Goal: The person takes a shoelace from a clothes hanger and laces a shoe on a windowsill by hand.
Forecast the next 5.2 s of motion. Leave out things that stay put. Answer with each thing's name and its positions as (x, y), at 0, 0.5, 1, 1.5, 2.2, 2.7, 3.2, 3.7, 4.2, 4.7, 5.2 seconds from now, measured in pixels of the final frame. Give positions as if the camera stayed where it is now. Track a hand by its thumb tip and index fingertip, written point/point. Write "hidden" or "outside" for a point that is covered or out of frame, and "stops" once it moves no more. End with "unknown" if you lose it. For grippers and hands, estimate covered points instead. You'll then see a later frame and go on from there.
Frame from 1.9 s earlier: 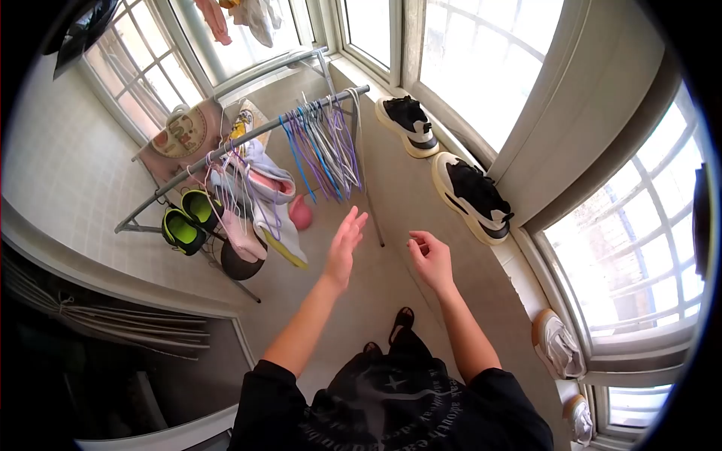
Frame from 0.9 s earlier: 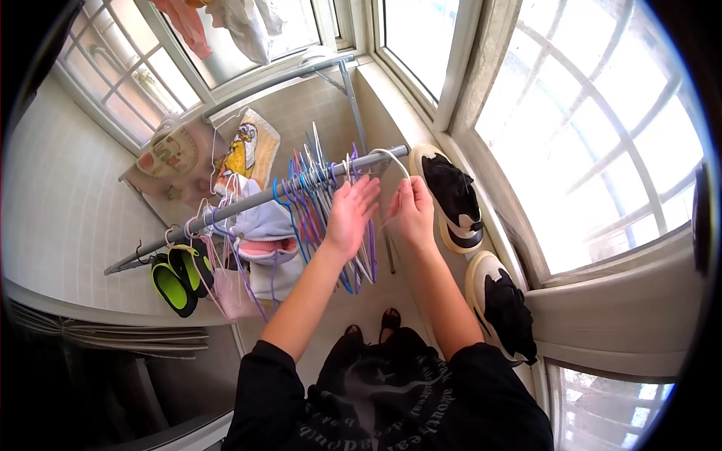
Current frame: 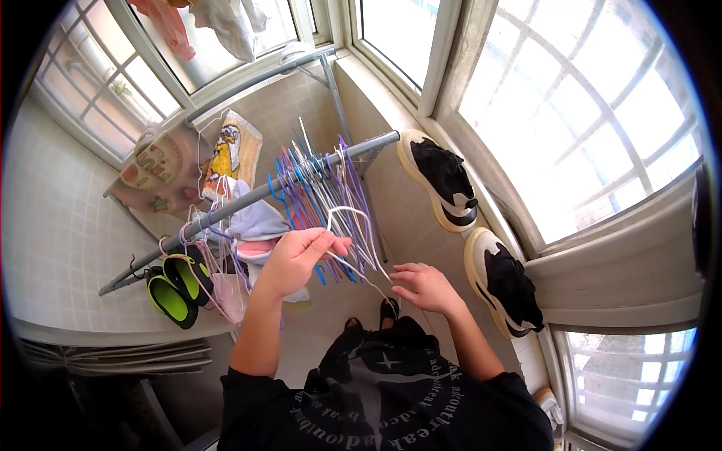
white shoelace: (352, 214) (318, 274) (339, 297) (425, 372) (499, 428) (498, 438) (510, 422) (502, 410) (536, 384) (536, 384) (541, 389)
left hand: (330, 232)/(342, 252) (283, 273)/(280, 296) (209, 265)/(214, 286) (446, 395)/(438, 392) (515, 436)/(513, 436) outside (538, 435)/(542, 431) (546, 414)/(549, 410) (554, 403)/(556, 400) stops
right hand: (396, 287)/(395, 277) (323, 284)/(318, 282) (449, 320)/(447, 330) (433, 397)/(451, 366) outside outside (525, 446)/(521, 443) (527, 437)/(532, 432) (556, 417)/(561, 413) (555, 411)/(557, 408) (555, 409)/(556, 408)

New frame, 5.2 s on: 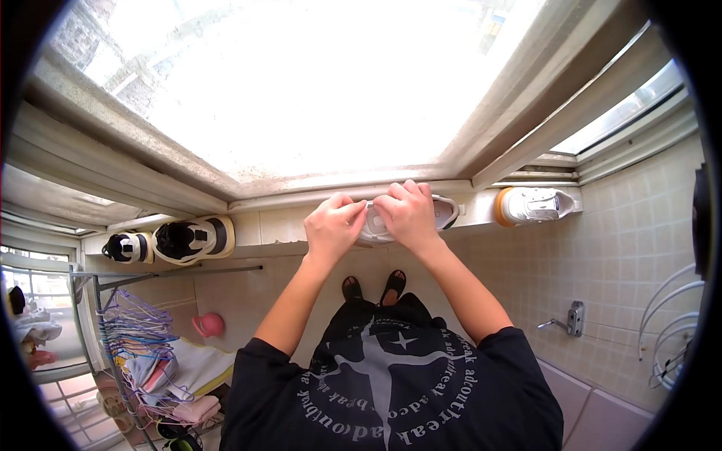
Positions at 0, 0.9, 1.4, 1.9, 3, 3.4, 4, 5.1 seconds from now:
white shoelace: (369, 203) (436, 197) (339, 224) (337, 237) (363, 246) (456, 302) (354, 255) (361, 253)
left hand: (366, 208)/(365, 201) (356, 210)/(352, 206) (324, 212)/(326, 214) (340, 250)/(333, 241) (310, 207)/(313, 212) (398, 286)/(405, 263) (269, 231)/(267, 243) (317, 251)/(316, 257)
right hand: (378, 207)/(379, 205) (521, 208)/(523, 206) (356, 275)/(359, 255) (341, 264)/(346, 245) (467, 291)/(469, 295) (400, 297)/(399, 301) (438, 276)/(439, 278) (410, 257)/(408, 256)

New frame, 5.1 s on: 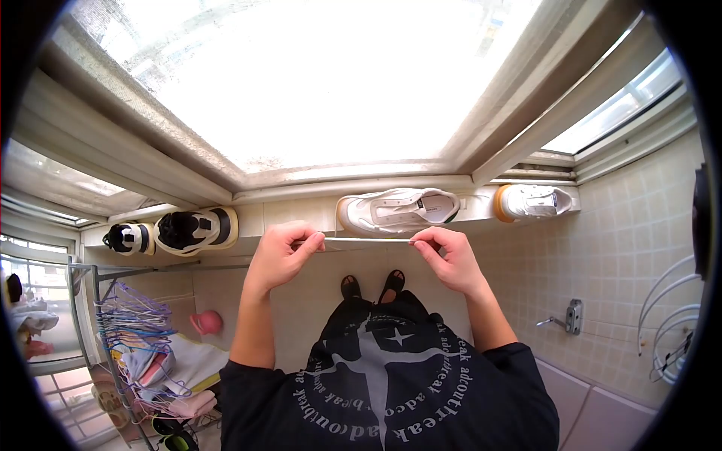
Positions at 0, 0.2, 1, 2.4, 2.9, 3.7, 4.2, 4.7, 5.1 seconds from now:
white shoelace: (367, 240) (366, 250) (370, 223) (377, 226) (419, 218) (397, 229) (396, 230) (413, 213) (426, 197)
left hand: (324, 238)/(322, 244) (348, 245)/(351, 236) (361, 228)/(359, 224) (373, 230)/(371, 211) (370, 234)/(368, 203) (376, 241)/(381, 196) (375, 243)/(373, 195) (371, 245)/(362, 192) (370, 246)/(365, 197)
right hand: (414, 245)/(412, 245) (391, 263)/(387, 257) (381, 234)/(382, 225) (382, 233)/(387, 228) (479, 212)/(482, 210) (460, 219)/(458, 193) (456, 207)/(454, 192) (461, 218)/(458, 214) (479, 197)/(476, 192)

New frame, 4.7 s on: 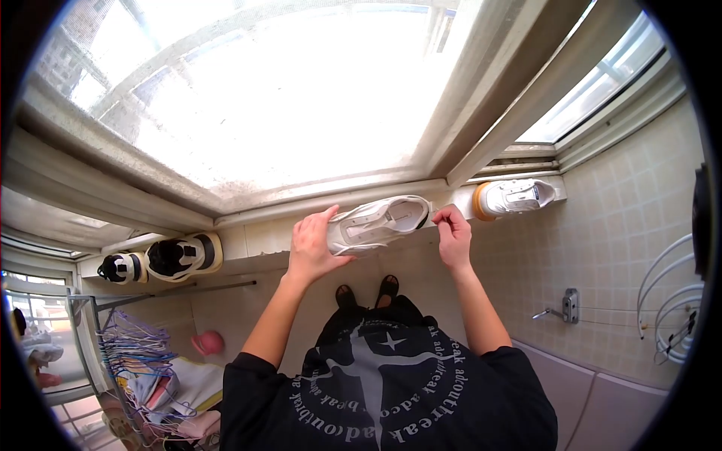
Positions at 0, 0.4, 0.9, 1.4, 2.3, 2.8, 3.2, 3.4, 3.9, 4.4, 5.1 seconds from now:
white shoelace: (389, 222) (401, 205) (387, 218) (389, 217) (397, 213) (437, 210) (451, 207) (458, 205) (465, 206) (459, 201) (554, 194)
white sneaker with green heel: (378, 223) (377, 224) (374, 225) (372, 226) (371, 226) (371, 225) (372, 224) (370, 225) (367, 226) (352, 226) (377, 222)
left hand: (351, 257)/(335, 207) (349, 259)/(339, 212) (346, 259)/(324, 209) (345, 260)/(323, 210) (338, 262)/(326, 215) (335, 259)/(325, 215) (332, 257)/(325, 213) (329, 255)/(325, 214) (326, 255)/(322, 215) (314, 255)/(308, 215) (560, 189)/(545, 190)
right hand: (439, 222)/(436, 219) (454, 200)/(450, 195) (382, 254)/(399, 244) (385, 248)/(395, 247) (417, 225)/(417, 232) (546, 181)/(541, 191) (588, 175)/(582, 188) (602, 172)/(596, 187) (607, 177)/(604, 188) (590, 172)/(585, 179) (563, 185)/(556, 196)

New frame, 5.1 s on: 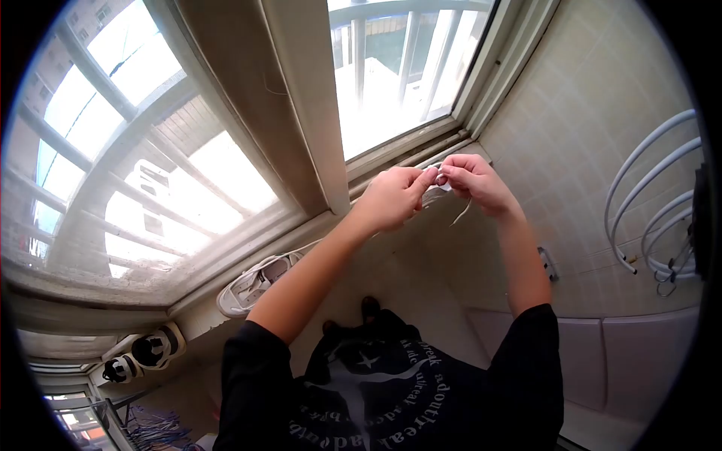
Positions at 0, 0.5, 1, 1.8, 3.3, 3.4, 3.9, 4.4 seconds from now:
white shoelace: (434, 180) (436, 188) (421, 191) (376, 222) (366, 243) (364, 242) (364, 249) (354, 244)
left hand: (433, 175)/(426, 180) (421, 182)/(409, 204) (391, 194)/(382, 207) (336, 237)/(330, 229) (368, 250)/(375, 256) (366, 250)/(373, 256) (358, 261)/(362, 254) (254, 314)/(225, 281)
right hand: (443, 166)/(441, 180) (475, 177)/(474, 189) (477, 178)/(476, 186) (459, 193)/(456, 191) (371, 249)/(361, 240) (369, 249)/(359, 241) (370, 238)/(359, 236) (499, 146)/(487, 139)

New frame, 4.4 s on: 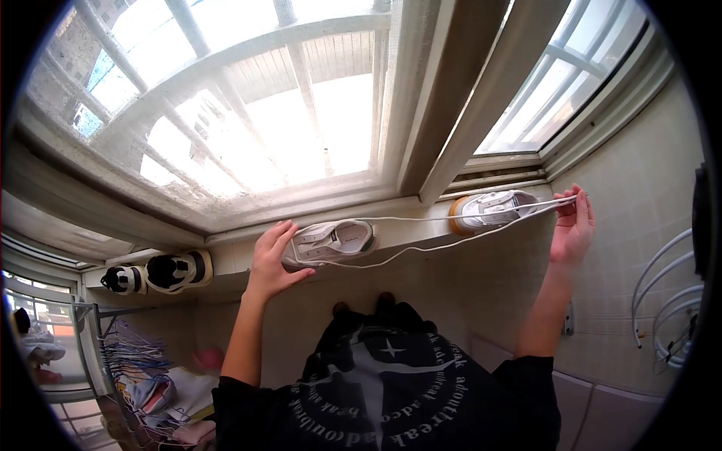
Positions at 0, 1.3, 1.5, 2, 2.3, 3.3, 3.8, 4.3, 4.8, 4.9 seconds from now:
white shoelace: (434, 235) (452, 229) (455, 229) (453, 233) (463, 235) (410, 241) (363, 257) (317, 276) (245, 290) (246, 290)
white sneaker with green heel: (329, 242) (327, 244) (327, 243) (331, 244) (341, 241) (279, 254) (261, 256) stops
left hand: (310, 269)/(295, 227) (302, 269)/(292, 233) (302, 269)/(293, 234) (302, 272)/(295, 231) (316, 269)/(316, 226) (254, 274)/(252, 245) (305, 276)/(293, 239) (325, 286)/(329, 280) (228, 311)/(232, 311) (212, 303)/(217, 304)
right hand: (583, 196)/(575, 186) (618, 185)/(614, 182) (624, 189)/(621, 187) (609, 198)/(604, 196) (604, 204)/(599, 201) (573, 203)/(569, 199) (453, 231)/(444, 227) (329, 264)/(325, 261) (308, 240)/(308, 238) (299, 246)/(298, 232)

